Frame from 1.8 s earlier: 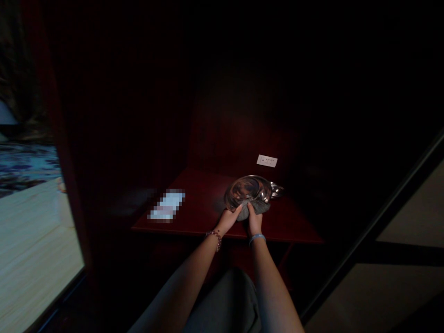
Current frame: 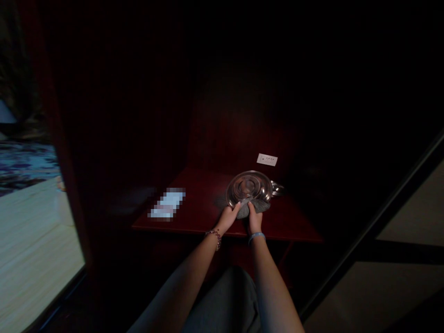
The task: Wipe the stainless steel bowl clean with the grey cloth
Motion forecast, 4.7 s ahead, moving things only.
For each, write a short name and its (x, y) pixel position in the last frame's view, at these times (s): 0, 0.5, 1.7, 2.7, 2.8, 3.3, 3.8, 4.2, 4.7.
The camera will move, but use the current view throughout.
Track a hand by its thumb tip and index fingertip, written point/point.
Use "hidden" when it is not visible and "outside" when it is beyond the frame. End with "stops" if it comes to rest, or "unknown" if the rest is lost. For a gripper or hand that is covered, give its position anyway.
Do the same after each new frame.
left hand: (241, 203)/(243, 204) (231, 196)/(235, 204) (241, 204)/(243, 206) (230, 196)/(235, 199) (229, 196)/(234, 198) (241, 203)/(243, 204) (232, 196)/(237, 196) (240, 203)/(243, 206) (233, 198)/(238, 204)

